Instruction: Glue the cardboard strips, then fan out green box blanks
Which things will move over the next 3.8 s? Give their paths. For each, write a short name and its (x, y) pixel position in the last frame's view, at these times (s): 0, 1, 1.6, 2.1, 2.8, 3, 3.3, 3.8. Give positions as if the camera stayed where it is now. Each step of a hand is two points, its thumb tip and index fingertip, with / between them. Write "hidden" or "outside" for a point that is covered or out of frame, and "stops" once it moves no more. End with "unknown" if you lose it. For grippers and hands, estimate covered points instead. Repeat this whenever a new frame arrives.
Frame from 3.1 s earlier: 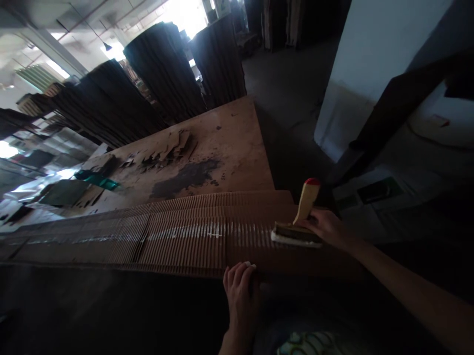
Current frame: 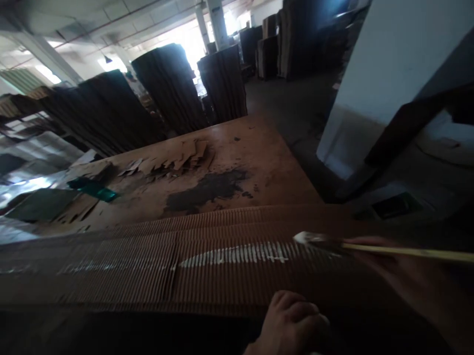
glue brush with red-tipped yellow handle: hidden (237, 242) (245, 246) (281, 236) (323, 239) (348, 231) (352, 236) (399, 231)
left hand: (329, 333)/(331, 322) (252, 316)/(260, 307) (254, 315)/(258, 303) (267, 320)/(273, 304) (289, 319)/(299, 305) (286, 319)/(299, 304) (285, 316)/(298, 304) (295, 323)/(303, 313)

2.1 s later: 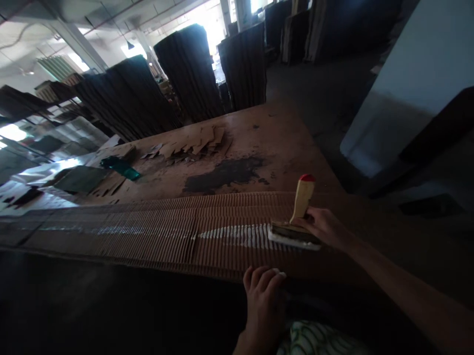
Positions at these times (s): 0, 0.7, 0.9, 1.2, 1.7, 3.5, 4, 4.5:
glue brush with red-tipped yellow handle: (298, 217) (343, 223) (372, 217) (377, 222) (434, 219) (412, 255) (448, 245) (406, 256)
left hand: (278, 289)/(285, 276) (300, 290)/(311, 279) (297, 290)/(311, 279) (296, 288)/(310, 279) (306, 294)/(315, 286) unknown
right hand: (292, 218)/(293, 222) (340, 222)/(337, 226) (365, 216)/(364, 226) (374, 221)/(368, 227) (407, 221)/(397, 221) (383, 239)/(375, 237) (419, 233)/(406, 232) (396, 252)/(377, 246)

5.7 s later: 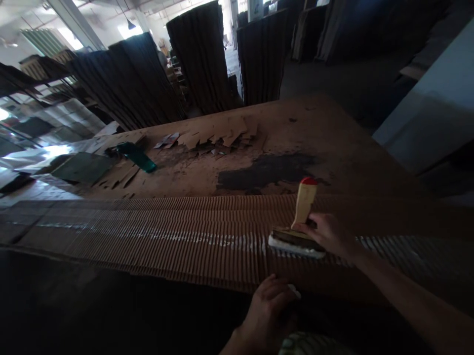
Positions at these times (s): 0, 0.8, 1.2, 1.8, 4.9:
glue brush with red-tipped yellow handle: (300, 223) (341, 226) (347, 243) (402, 287) hidden
left hand: (295, 315)/(301, 300) (290, 312)/(300, 296) (314, 319)/(323, 308) (347, 329)/(352, 325) (184, 278)/(193, 277)
right hand: (290, 222)/(297, 231) (331, 226)/(333, 233) (329, 238)/(322, 236) (377, 273)/(369, 266) unknown

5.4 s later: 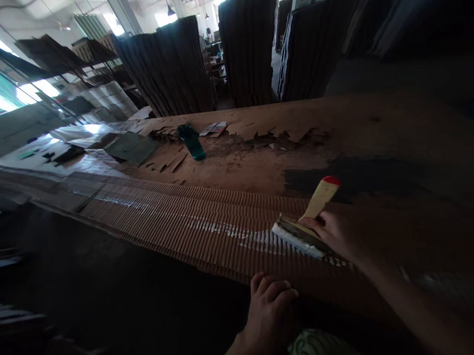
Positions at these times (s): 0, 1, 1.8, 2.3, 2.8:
glue brush with red-tipped yellow handle: (308, 219) (358, 236) (417, 246) (452, 255) hidden
left hand: (291, 298)/(300, 295) (337, 326)/(344, 316) (365, 339)/(369, 322) (364, 333)/(370, 323) outside/(381, 344)
right hand: (298, 217)/(303, 227) (354, 235)/(356, 245) (414, 247)/(403, 250) (450, 254)/(435, 259) unknown

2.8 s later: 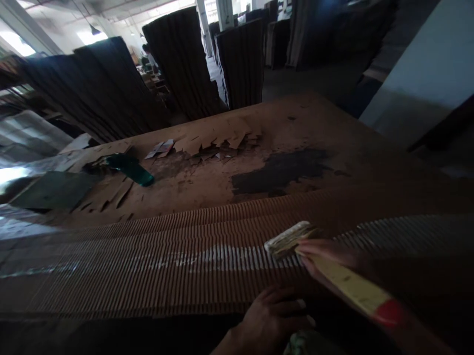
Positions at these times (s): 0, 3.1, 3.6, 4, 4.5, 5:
glue brush with red-tipped yellow handle: hidden (463, 232) (377, 247) (245, 248) (145, 249) (144, 250)

